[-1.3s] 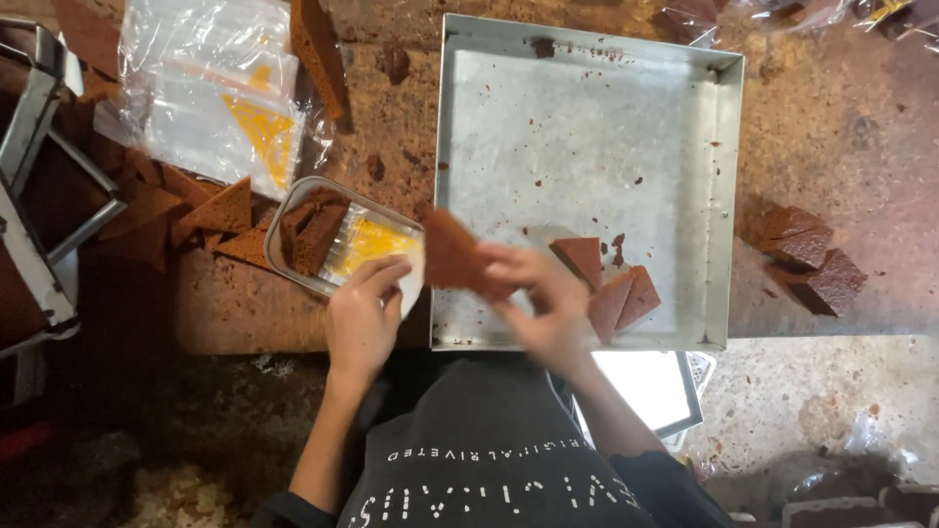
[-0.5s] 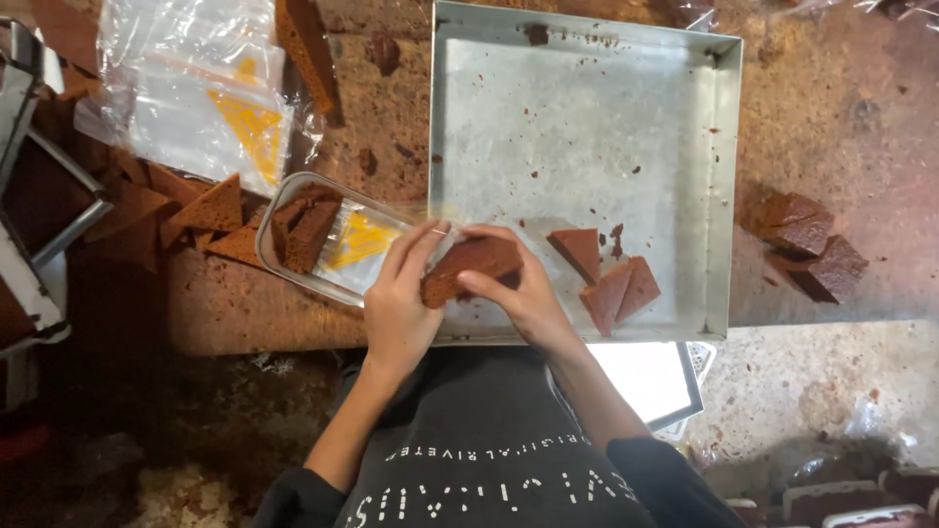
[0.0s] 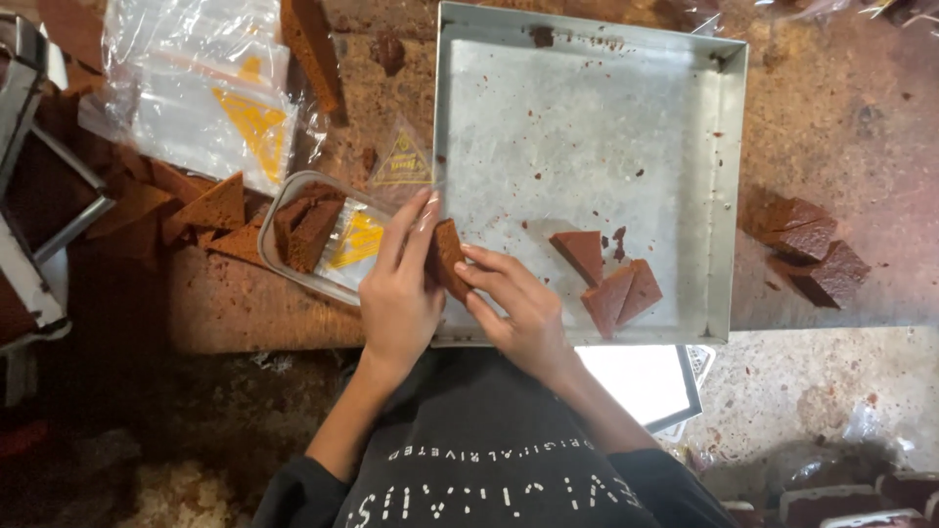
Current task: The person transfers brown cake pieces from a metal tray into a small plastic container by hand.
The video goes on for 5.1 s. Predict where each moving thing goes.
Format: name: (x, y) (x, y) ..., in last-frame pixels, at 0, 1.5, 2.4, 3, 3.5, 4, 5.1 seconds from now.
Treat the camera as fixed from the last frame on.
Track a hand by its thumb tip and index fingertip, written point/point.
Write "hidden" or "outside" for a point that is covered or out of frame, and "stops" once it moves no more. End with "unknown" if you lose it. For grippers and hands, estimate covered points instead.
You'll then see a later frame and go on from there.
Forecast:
triangular brown cake slice: (607, 299) (610, 275) (426, 261) (453, 257) hidden hidden hidden
triangular brown cake slice: (641, 290) (641, 290) (641, 290) (574, 281) (541, 277) (506, 239) (461, 284)
clear plastic bag with yellow print: hidden (378, 247) (397, 222) (467, 294) hidden hidden hidden
clear plastic bag with yellow print: hidden hidden hidden (373, 245) (377, 245) (380, 247) (425, 222)
left hand: (431, 253)/(443, 211) (411, 262)/(396, 279) (412, 262)/(415, 215) (509, 347)/(529, 327) (429, 266)/(392, 293) (390, 272)/(394, 261) (451, 280)/(460, 226)
right hand: (462, 286)/(457, 268) (588, 267)/(632, 259) (472, 294)/(469, 282) (490, 275)/(479, 244) (537, 296)/(546, 249) (521, 236)/(536, 218) (468, 293)/(475, 269)

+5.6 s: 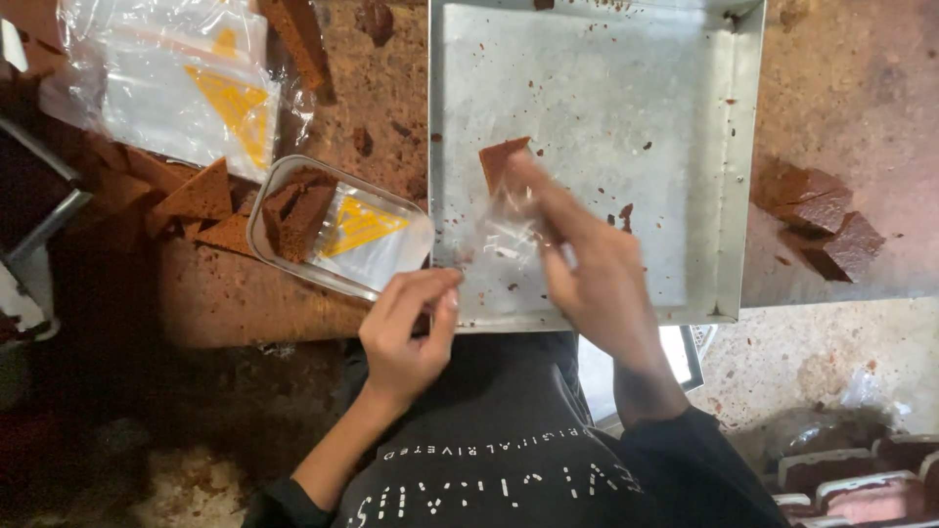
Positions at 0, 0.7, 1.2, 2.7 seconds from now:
triangular brown cake slice: (500, 160) (508, 194) (519, 213) hidden
clear plastic bag with yellow print: (370, 236) (371, 229) (381, 234) (340, 3)
left hand: (458, 294)/(463, 277) (416, 267)/(411, 262) (379, 269)/(370, 264) (317, 275)/(313, 256)
right hand: (525, 236)/(510, 195) (500, 183)/(528, 170) (526, 223)/(543, 198) (433, 116)/(411, 70)

